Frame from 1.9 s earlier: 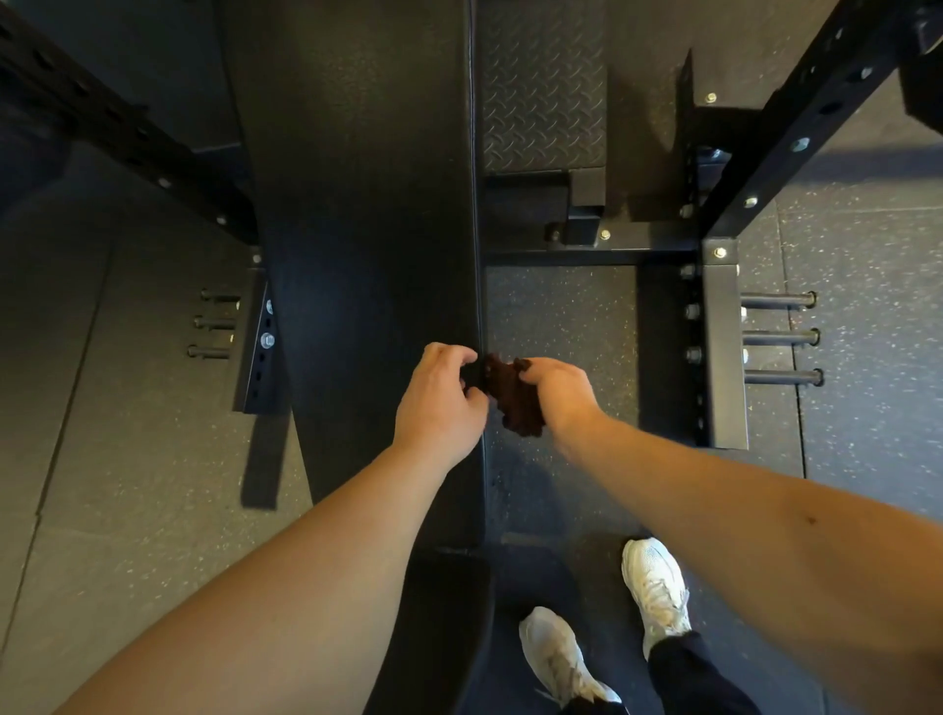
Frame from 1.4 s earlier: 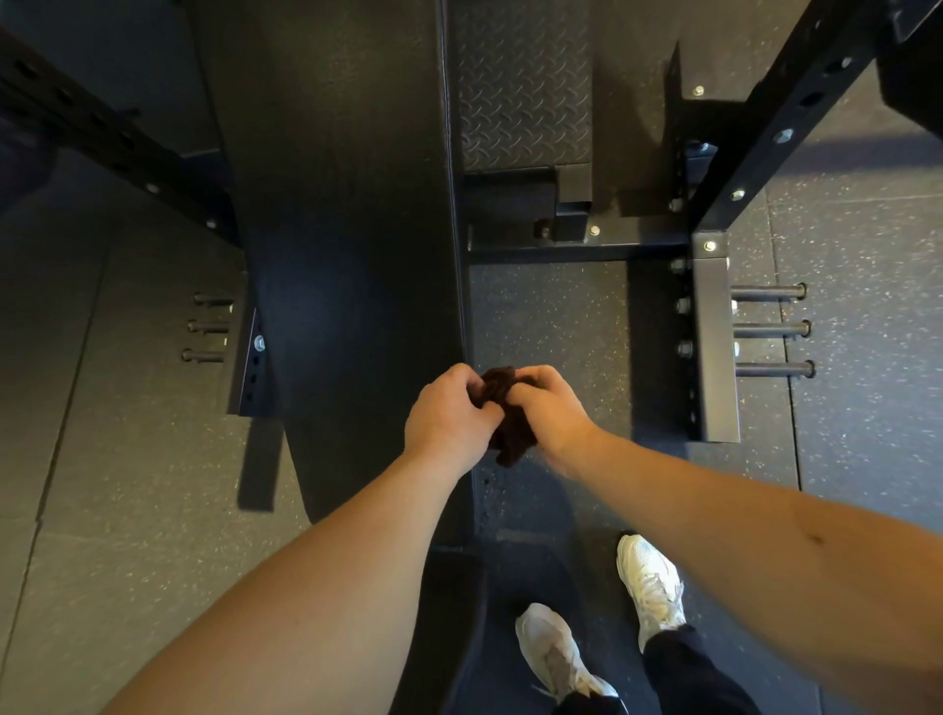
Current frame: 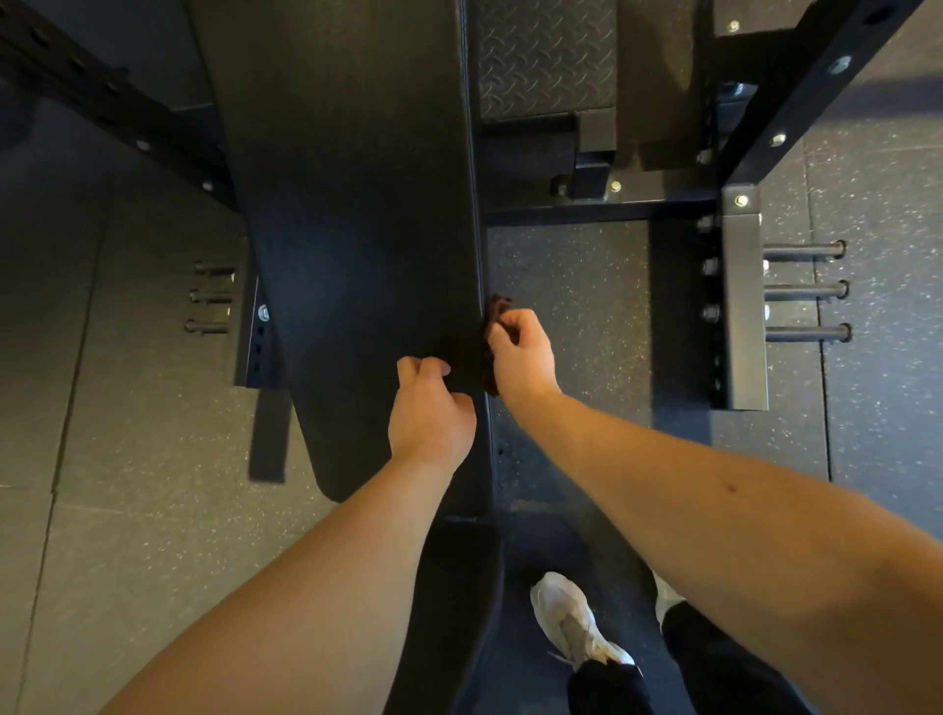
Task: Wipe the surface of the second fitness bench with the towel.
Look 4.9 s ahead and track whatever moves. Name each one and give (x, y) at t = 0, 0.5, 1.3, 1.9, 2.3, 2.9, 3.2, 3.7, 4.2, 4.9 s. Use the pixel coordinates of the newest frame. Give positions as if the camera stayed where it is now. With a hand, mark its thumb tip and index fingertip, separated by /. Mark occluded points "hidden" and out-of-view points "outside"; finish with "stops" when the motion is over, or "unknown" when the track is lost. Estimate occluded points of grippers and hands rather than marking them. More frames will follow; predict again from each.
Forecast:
dark brown towel: (495, 336) (496, 388) (497, 380) (498, 423) (508, 471) (481, 487) (476, 538) (464, 609) (475, 635) (486, 681)
left hand: (456, 389)/(446, 361) (457, 418)/(443, 366) (457, 450)/(439, 410) (457, 469)/(432, 423) (451, 480)/(428, 437) (425, 474)/(420, 449) (452, 526)/(443, 496) (400, 584)/(397, 587) (411, 631)/(402, 596) (373, 681)/(345, 665)
right hand: (498, 327)/(495, 323) (502, 370)/(497, 367) (506, 382)/(499, 378) (511, 402)/(507, 395) (510, 494)/(506, 483) (500, 462)/(490, 460) (484, 513)/(463, 510) (489, 618)/(467, 573) (472, 570)/(486, 580) (520, 657)/(500, 627)

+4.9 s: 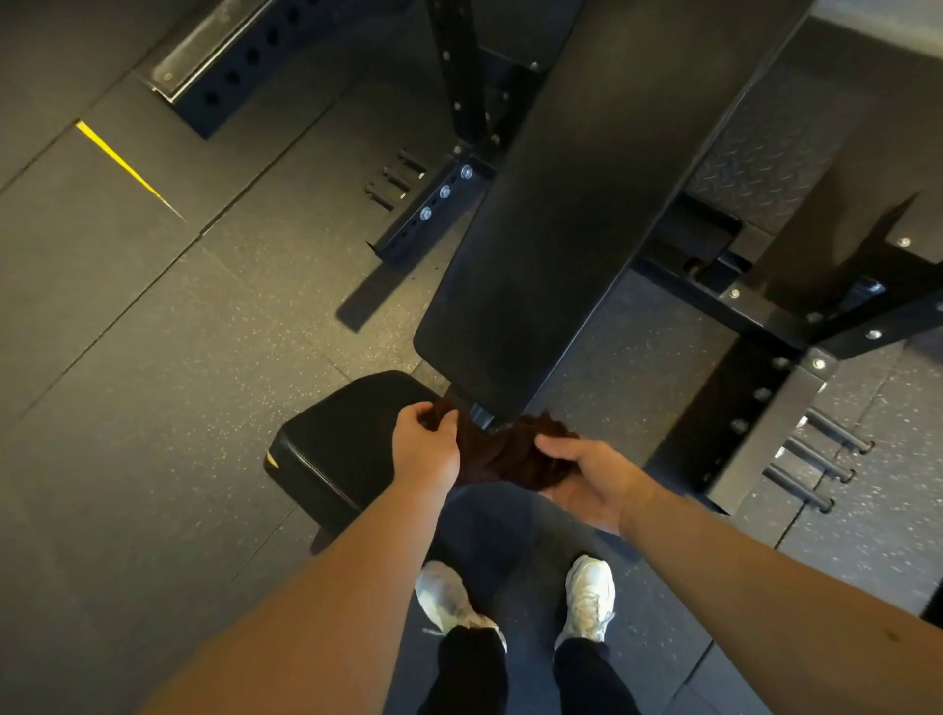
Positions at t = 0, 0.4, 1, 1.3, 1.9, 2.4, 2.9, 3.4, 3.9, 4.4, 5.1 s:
dark brown towel: (504, 450) (501, 468) (494, 461) (512, 446) (351, 462) (359, 456) (363, 472) (328, 422) (310, 421) (308, 442) (304, 433)
left hand: (449, 410)/(429, 400) (430, 421)/(396, 422) (460, 415)/(436, 367) (506, 463)/(513, 413) (324, 480)/(321, 475) (343, 491)/(323, 479) (347, 493)/(323, 479) (338, 492)/(310, 480) (339, 490)/(284, 442) stops
right hand: (537, 442)/(528, 431) (566, 456)/(571, 465) (557, 437)/(539, 449) (515, 438)/(511, 439) (343, 497)/(334, 489) (362, 480)/(356, 461) (374, 502)/(369, 500) (330, 449)/(324, 447) (316, 448)/(308, 444) (324, 473)/(305, 464) (330, 459)/(300, 441)

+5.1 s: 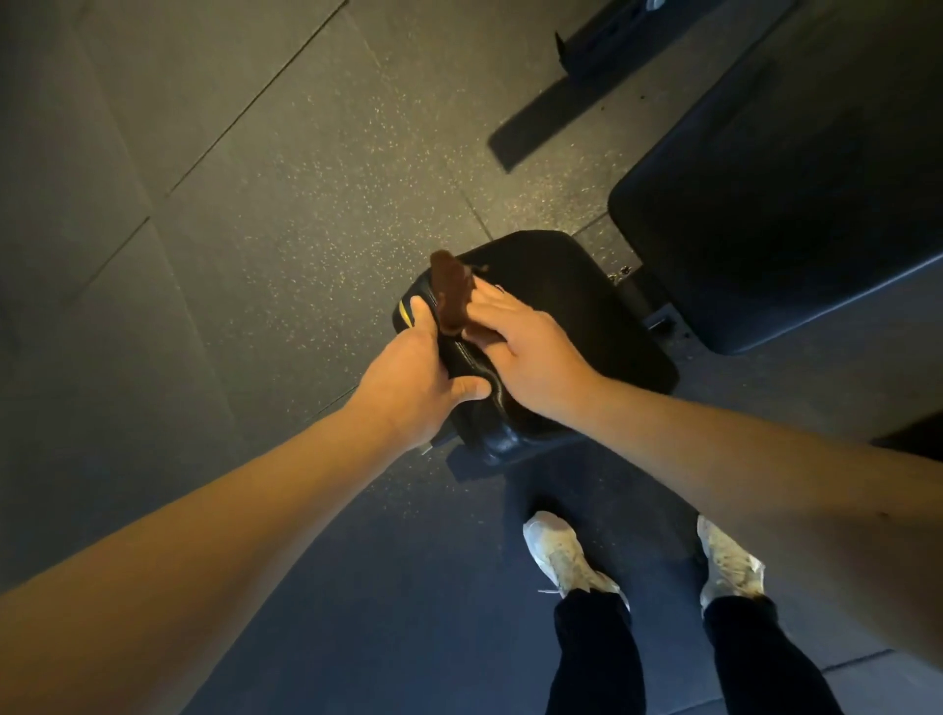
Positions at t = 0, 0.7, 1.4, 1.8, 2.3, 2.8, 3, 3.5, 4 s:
dark brown towel: (452, 292) (502, 280) (512, 271) (481, 261) (456, 263) (450, 259) (483, 237) (496, 245) (531, 233)
left hand: (484, 385)/(427, 292) (484, 276)/(449, 211) (494, 289)/(497, 236) (492, 345)/(433, 249) (496, 349)/(438, 246) stops
right hand: (479, 338)/(445, 302) (513, 220)/(484, 230) (526, 249)/(503, 237) (486, 274)/(478, 253) (474, 285)/(456, 253) (472, 281)/(456, 251) (500, 258)/(490, 236) (507, 268)/(499, 242) (536, 242)/(540, 231)

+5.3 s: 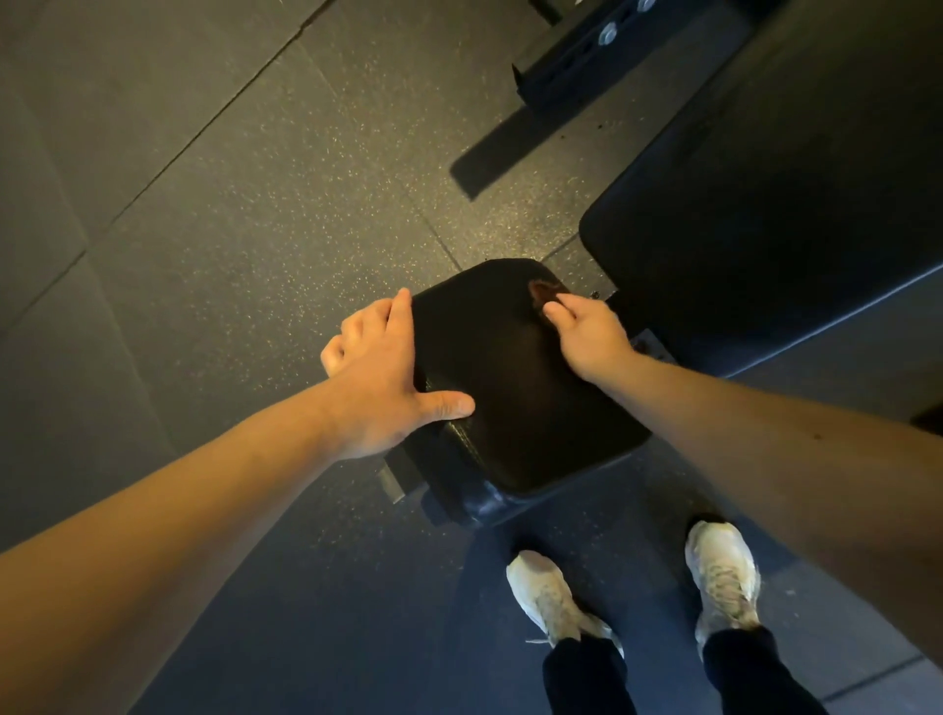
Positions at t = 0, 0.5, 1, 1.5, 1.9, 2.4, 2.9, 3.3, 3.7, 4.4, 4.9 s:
dark brown towel: (545, 295) (539, 295) (461, 374) (444, 431) (499, 431) (561, 390) (521, 433) (573, 395) (611, 424) (554, 425) (630, 400)
left hand: (477, 396)/(407, 281) (476, 397)/(407, 282) (462, 394)/(384, 287) (449, 439)/(385, 341) (452, 428)/(383, 340) (453, 425)/(380, 337) (452, 422)/(382, 338) (476, 411)/(450, 303) (609, 470)/(612, 398) (531, 407)/(541, 358) (587, 404)/(579, 394)
right hand: (551, 304)/(553, 297) (547, 308)/(545, 295) (486, 409)/(465, 360) (470, 456)/(442, 411) (516, 414)/(491, 376) (586, 403)/(555, 389) (551, 448)/(518, 430) (584, 379)/(573, 353) (610, 384)/(566, 383) (514, 454)/(539, 386) (632, 410)/(627, 398)

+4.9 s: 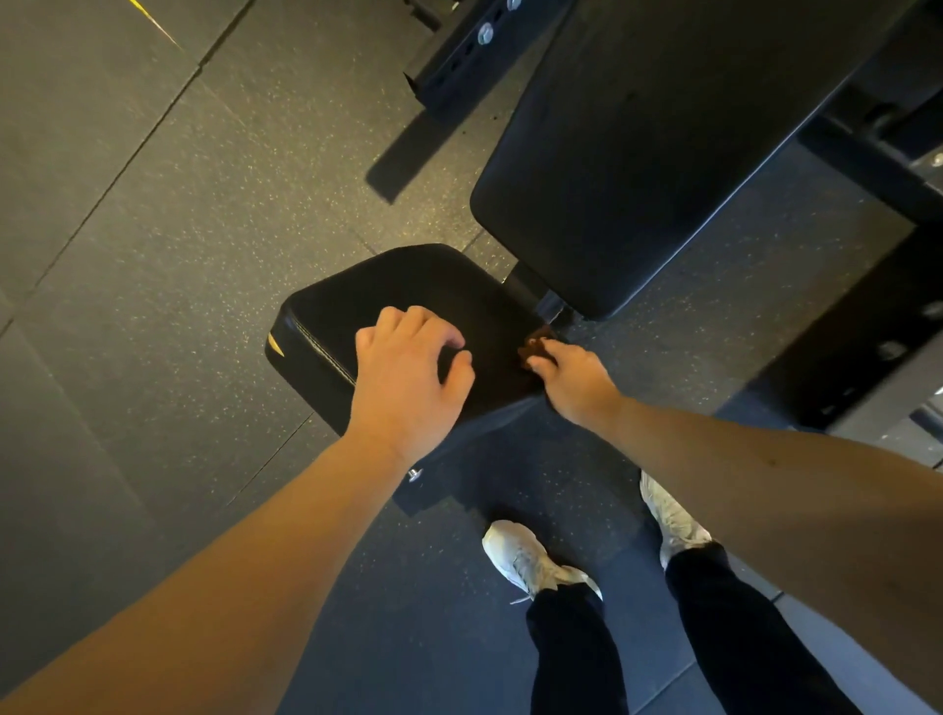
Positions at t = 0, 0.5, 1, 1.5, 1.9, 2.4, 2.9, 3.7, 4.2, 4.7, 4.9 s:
dark brown towel: (535, 349) (521, 341) (495, 358) (481, 318) (512, 300) (464, 303) (433, 296) (529, 356) (511, 421) (547, 413) (555, 391)
left hand: (467, 346)/(463, 340) (466, 348)/(462, 353) (469, 343)/(465, 350) (471, 343)/(465, 351) (473, 344)/(468, 353) (477, 345)/(472, 351) (476, 339)/(471, 341) (471, 338)/(464, 343) (463, 430)/(460, 412) (463, 430)/(457, 424) (466, 429)/(458, 422)
right hand: (536, 357)/(535, 349) (527, 359)/(517, 344) (501, 380)/(488, 352) (485, 331)/(476, 321) (515, 311)/(511, 299) (475, 319)/(463, 299) (442, 307)/(433, 314) (543, 341)/(558, 315) (497, 433)/(510, 406) (543, 423)/(549, 401) (561, 401)/(571, 371)

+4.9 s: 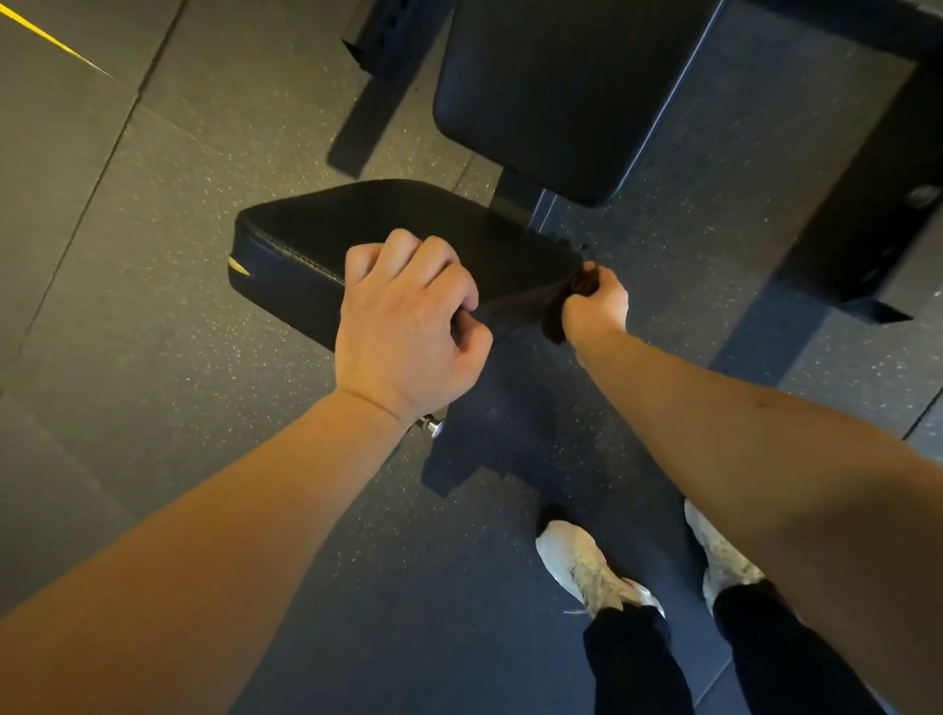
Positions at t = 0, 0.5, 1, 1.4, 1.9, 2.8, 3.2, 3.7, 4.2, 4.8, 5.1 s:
dark brown towel: (570, 296) (586, 282) (552, 315) (533, 312) (517, 324) (379, 253) (354, 367) (315, 348) (255, 332) (166, 232) (100, 203)
left hand: (476, 306)/(466, 307) (473, 306)/(460, 311) (470, 303)/(461, 310) (463, 303)/(460, 305) (310, 359)/(303, 301) (307, 380)/(290, 308) (304, 425)/(275, 375) (234, 443)/(214, 394) (198, 393)/(186, 347) (113, 271)/(116, 270) (93, 199)/(113, 203)
right hand: (579, 304)/(583, 272) (580, 290)/(584, 266) (547, 314)/(561, 292) (526, 321)/(534, 289) (515, 334)/(527, 298) (344, 284)/(353, 205) (429, 408)/(369, 390) (378, 351)/(316, 355) (321, 340)/(273, 338) (204, 248)/(155, 215) (84, 247)/(80, 170)

